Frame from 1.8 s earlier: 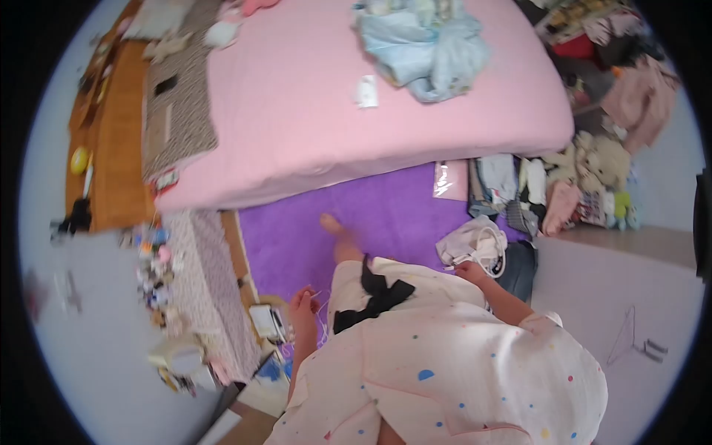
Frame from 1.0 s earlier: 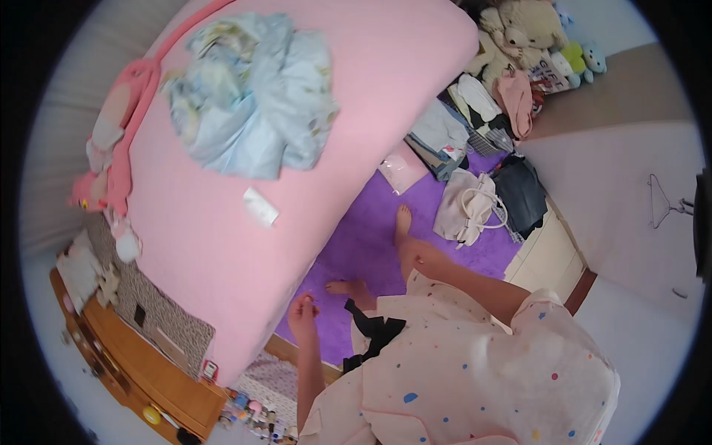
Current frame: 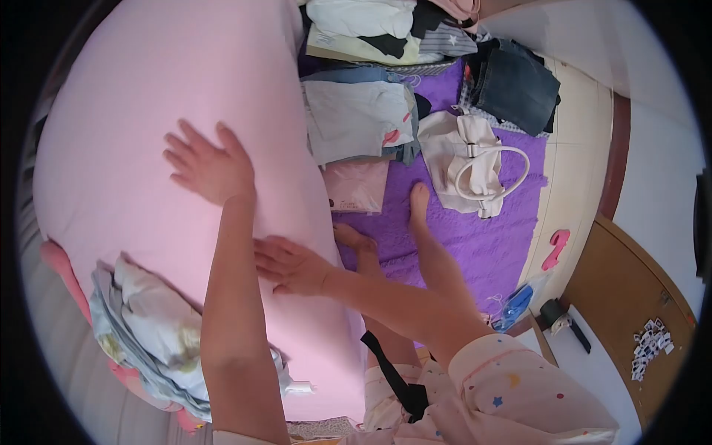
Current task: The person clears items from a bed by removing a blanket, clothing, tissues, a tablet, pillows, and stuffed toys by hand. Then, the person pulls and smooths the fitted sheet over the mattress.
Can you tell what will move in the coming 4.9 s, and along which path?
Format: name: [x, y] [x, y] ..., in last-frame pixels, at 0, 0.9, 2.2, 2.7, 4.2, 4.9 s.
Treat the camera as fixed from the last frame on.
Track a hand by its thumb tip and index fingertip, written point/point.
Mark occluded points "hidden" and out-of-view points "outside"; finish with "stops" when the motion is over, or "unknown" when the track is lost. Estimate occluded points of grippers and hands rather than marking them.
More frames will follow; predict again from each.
stack of folded jeans and white shirt: [358, 117] [350, 123] [425, 113] [410, 122] stops
flat pink plastic packet: [356, 186] [356, 186] [356, 186] [353, 183] [473, 51] [473, 51]
left hand: [223, 118]/[184, 116] [228, 117]/[198, 110] [229, 120]/[198, 112] [219, 134]/[193, 126] [213, 119]/[179, 111] [207, 118]/[176, 114]
right hand: [279, 293]/[250, 262] [405, 104]/[412, 110] [470, 103]/[471, 94] [367, 176]/[387, 171] outside outside

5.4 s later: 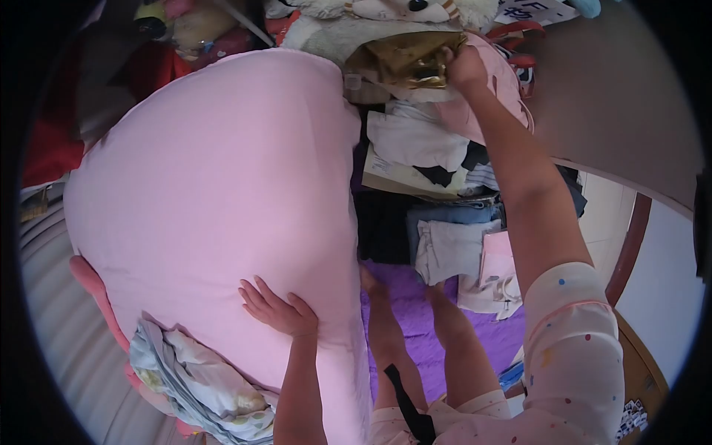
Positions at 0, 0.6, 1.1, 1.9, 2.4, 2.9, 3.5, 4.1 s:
light blue floral blanket: [200, 380] [200, 380] [200, 380] [200, 380] [200, 380] [210, 392] [221, 392] [287, 443]
shiny gold bag: [409, 61] [500, 52] [500, 52] [500, 52] hidden hidden hidden hidden
left hand: [288, 288]/[257, 273] [289, 290]/[258, 276] [296, 290]/[264, 275] [285, 294]/[247, 279] [262, 313]/[231, 298] [220, 426]/[208, 430] outside outside
right hand: [443, 45]/[455, 48] [460, 106]/[448, 100] [325, 109]/[325, 90] [212, 293]/[190, 282] [188, 307]/[170, 289] [182, 317]/[163, 307] [191, 300]/[171, 285] outside/[250, 431]

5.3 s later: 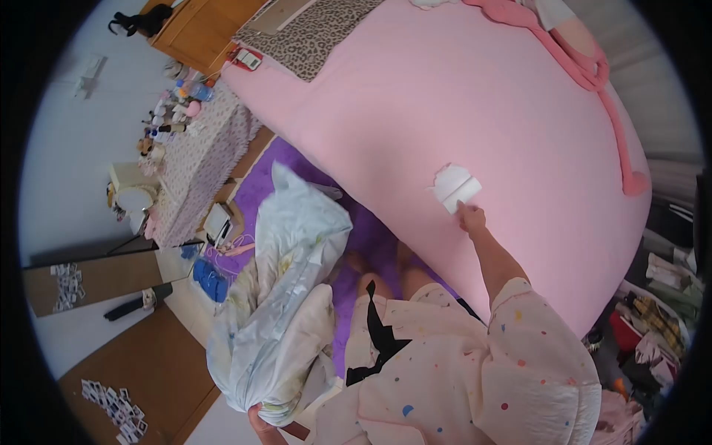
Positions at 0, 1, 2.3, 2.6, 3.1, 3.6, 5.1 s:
light blue floral blanket: [284, 300] [272, 226] stops
white tissue pack: [457, 189] [300, 164] [213, 110] stops
silver tablet: [284, 13] [284, 13] [284, 13] [284, 13] [284, 13] [233, 30] [179, 169]
left hand: [263, 398]/[264, 384] [244, 210]/[253, 209] [220, 105]/[221, 108] [251, 39]/[255, 39] [269, 14]/[276, 16] [201, 56]/[213, 59] [172, 187]/[176, 186]
right hand: [457, 201]/[469, 203] [308, 161]/[313, 161] [342, 70]/[330, 71] [345, 70]/[329, 73] [345, 71]/[329, 74] [300, 58]/[286, 70] [185, 140]/[187, 146]

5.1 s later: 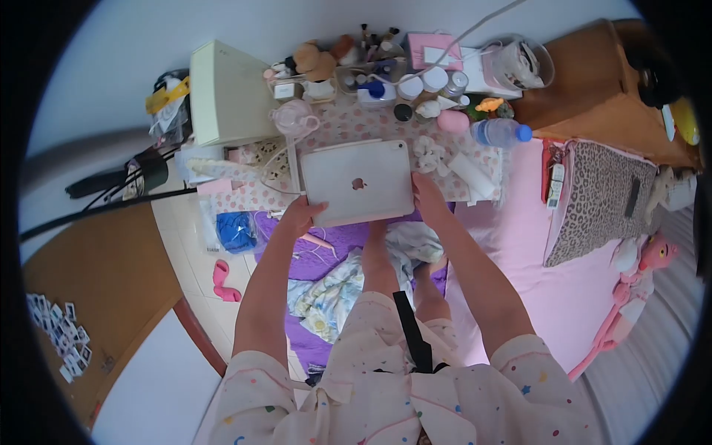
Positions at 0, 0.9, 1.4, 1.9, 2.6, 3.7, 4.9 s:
red tray with remotes and scissors: [552, 175] [552, 175] [558, 181] [564, 190] [466, 209] [561, 227] hidden
left hand: [326, 202]/[326, 194] [490, 218]/[491, 205] [558, 181]/[552, 178] [554, 192]/[550, 183] [444, 211]/[443, 198] [587, 246]/[584, 246] [578, 210]/[573, 220]
right hand: [413, 171]/[403, 172] [540, 249]/[533, 254] [553, 261]/[550, 263] [552, 260]/[549, 262] [553, 257]/[550, 262] [552, 263]/[548, 264] [597, 284]/[595, 284]

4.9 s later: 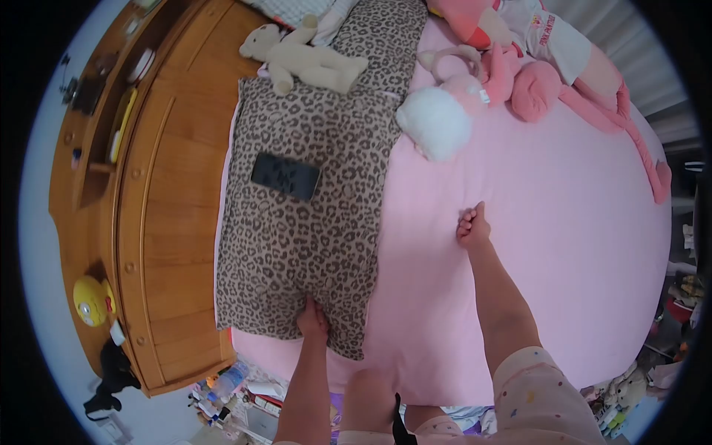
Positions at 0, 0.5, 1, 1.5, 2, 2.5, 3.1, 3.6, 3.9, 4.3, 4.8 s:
large Pink Panther plush: [551, 50] [551, 50] [551, 50] [551, 50] [540, 44] [539, 80] [616, 249] stops
cream satin eye mask: hidden hidden hidden hidden hidden outside outside [485, 24] [519, 6] [533, 55] [555, 78]
small white and pink plush: [441, 117] [441, 117] [441, 117] [441, 117] [441, 117] [441, 117] [441, 117] [441, 117] [441, 117] [441, 117] [456, 111]
fuzzy headband with ears: [451, 63] [451, 63] [451, 63] [451, 63] [451, 63] [451, 63] [451, 63] [451, 63] [451, 63] [451, 63] [467, 138]
left hand: [307, 293]/[317, 305] [403, 205]/[413, 228] [410, 130]/[424, 131] [402, 136]/[414, 131] [407, 117]/[421, 116] [402, 133]/[417, 131] [403, 137]/[414, 135] [399, 139]/[408, 134] [401, 135]/[410, 132] [401, 144]/[410, 143] [464, 106]/[447, 70]
right hand: [483, 196]/[475, 210] [481, 195]/[474, 211] [480, 197]/[474, 212] [475, 201]/[472, 214] [487, 20]/[505, 8] [559, 87]/[552, 66] [568, 168]/[565, 177] [476, 44]/[481, 52] [524, 110]/[518, 108] [514, 144]/[512, 159] [515, 143]/[512, 157]

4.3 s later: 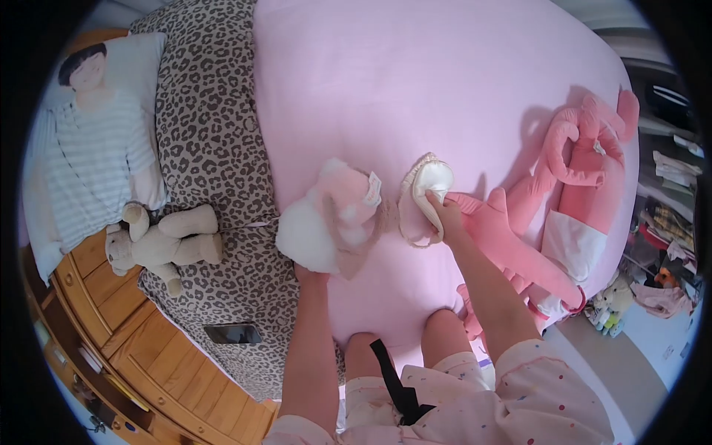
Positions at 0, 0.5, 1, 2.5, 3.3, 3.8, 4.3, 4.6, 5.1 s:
large Pink Panther plush: [567, 234] [567, 234] [567, 234] [528, 403] [534, 367] [534, 367] [534, 367] hidden hidden
cream satin eye mask: [428, 191] [473, 206] [586, 324] [571, 425] hidden hidden hidden hidden hidden
small white and pink plush: [326, 220] [340, 199] [349, 292] [409, 298] [505, 337] [540, 362] hidden hidden hidden
fuzzy headband with ears: [356, 236] [383, 237] [398, 337] [467, 317] [554, 347] [567, 355] hidden hidden hidden
left hand: [300, 238]/[309, 226] [344, 222]/[303, 191] [364, 317]/[334, 295] [433, 329]/[406, 296] [524, 357]/[520, 342] [539, 385]/[541, 375] [430, 334]/[425, 323] [247, 332]/[242, 322] [226, 337]/[234, 345]
right hand: [427, 189]/[427, 205] [428, 186]/[427, 202] [516, 261]/[512, 251] [543, 418]/[546, 421] [521, 381]/[520, 374] [530, 379]/[527, 371] [519, 342]/[524, 332] [476, 276]/[467, 280] [397, 197]/[388, 219]

